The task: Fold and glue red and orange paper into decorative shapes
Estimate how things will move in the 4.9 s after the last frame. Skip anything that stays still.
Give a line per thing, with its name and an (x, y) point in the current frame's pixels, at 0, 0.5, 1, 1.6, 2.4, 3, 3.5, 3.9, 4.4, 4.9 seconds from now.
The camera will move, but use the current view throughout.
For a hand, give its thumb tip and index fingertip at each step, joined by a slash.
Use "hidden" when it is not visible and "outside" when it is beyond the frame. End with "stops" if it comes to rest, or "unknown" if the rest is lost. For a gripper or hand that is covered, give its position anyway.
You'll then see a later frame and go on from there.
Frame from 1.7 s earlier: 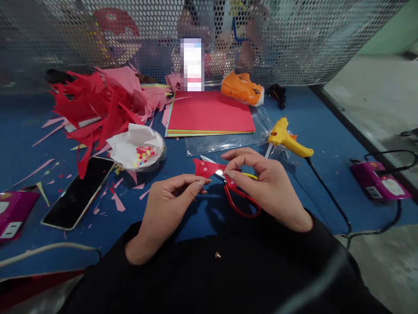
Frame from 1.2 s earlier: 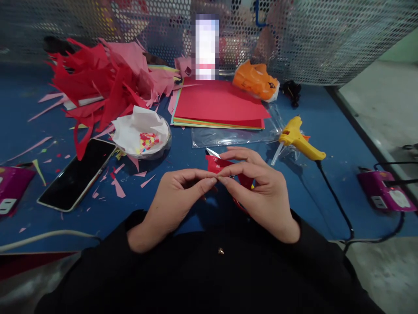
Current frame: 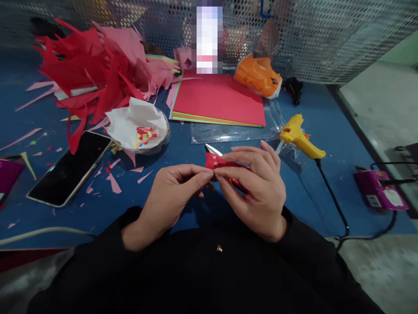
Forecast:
right hand: (221, 173)/(214, 175) (223, 172)/(215, 176) (223, 173)/(213, 176) (221, 172)/(213, 175) (220, 173)/(214, 176) (225, 173)/(221, 173) (225, 174)/(222, 176) (231, 170)/(230, 173) (232, 167)/(231, 169) (230, 170)/(229, 173)

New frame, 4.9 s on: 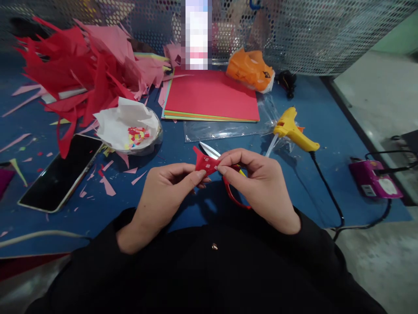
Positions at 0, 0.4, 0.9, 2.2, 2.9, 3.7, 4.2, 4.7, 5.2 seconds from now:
small red paper cutout: (206, 163) (204, 163) (205, 162) (205, 164) (204, 166) (205, 164) (207, 160) (198, 143) (213, 139)
left hand: (208, 171)/(210, 175) (205, 171)/(208, 178) (207, 172)/(209, 178) (207, 170)/(207, 177) (206, 171)/(205, 180) (206, 170)/(206, 179) (206, 167)/(204, 174) (187, 151)/(184, 155) (154, 136)/(159, 135)
right hand: (221, 167)/(221, 170) (214, 171)/(214, 174) (213, 172)/(213, 175) (221, 166)/(219, 160) (218, 167)/(216, 162) (219, 167)/(217, 160) (225, 157)/(223, 153) (228, 146)/(229, 140) (228, 146)/(236, 134)

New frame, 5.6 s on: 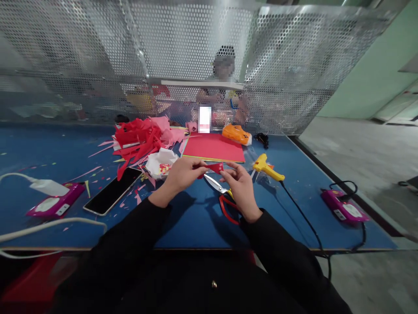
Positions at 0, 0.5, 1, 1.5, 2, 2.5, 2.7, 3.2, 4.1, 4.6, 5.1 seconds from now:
small red paper cutout: (214, 167) (144, 99) (143, 114) hidden hidden hidden hidden hidden hidden hidden hidden
left hand: (207, 168)/(207, 171) (155, 105)/(152, 107) (142, 104)/(136, 101) (141, 122)/(136, 118) (161, 116)/(160, 116) (210, 169)/(205, 176) (212, 171)/(209, 167) (209, 168)/(205, 161) stops
right hand: (221, 171)/(225, 165) (213, 179)/(214, 173) (208, 185)/(207, 180) (208, 187)/(206, 182) (208, 186)/(207, 192) (217, 177)/(217, 182) (222, 161)/(220, 162) (209, 161)/(209, 154) unknown

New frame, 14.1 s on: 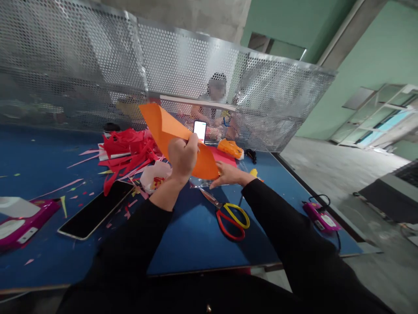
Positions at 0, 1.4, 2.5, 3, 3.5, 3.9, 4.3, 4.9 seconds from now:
scissors with red and yellow handles: (221, 208) (225, 211) (219, 176) (223, 177) stops
orange paper sheet: (180, 142) (166, 255) (133, 273) (168, 242) (202, 240) (205, 231) (204, 231) (202, 226)
left hand: (192, 136)/(199, 152) (159, 222)/(154, 210) (123, 247)/(120, 227) (171, 214)/(168, 201) unknown

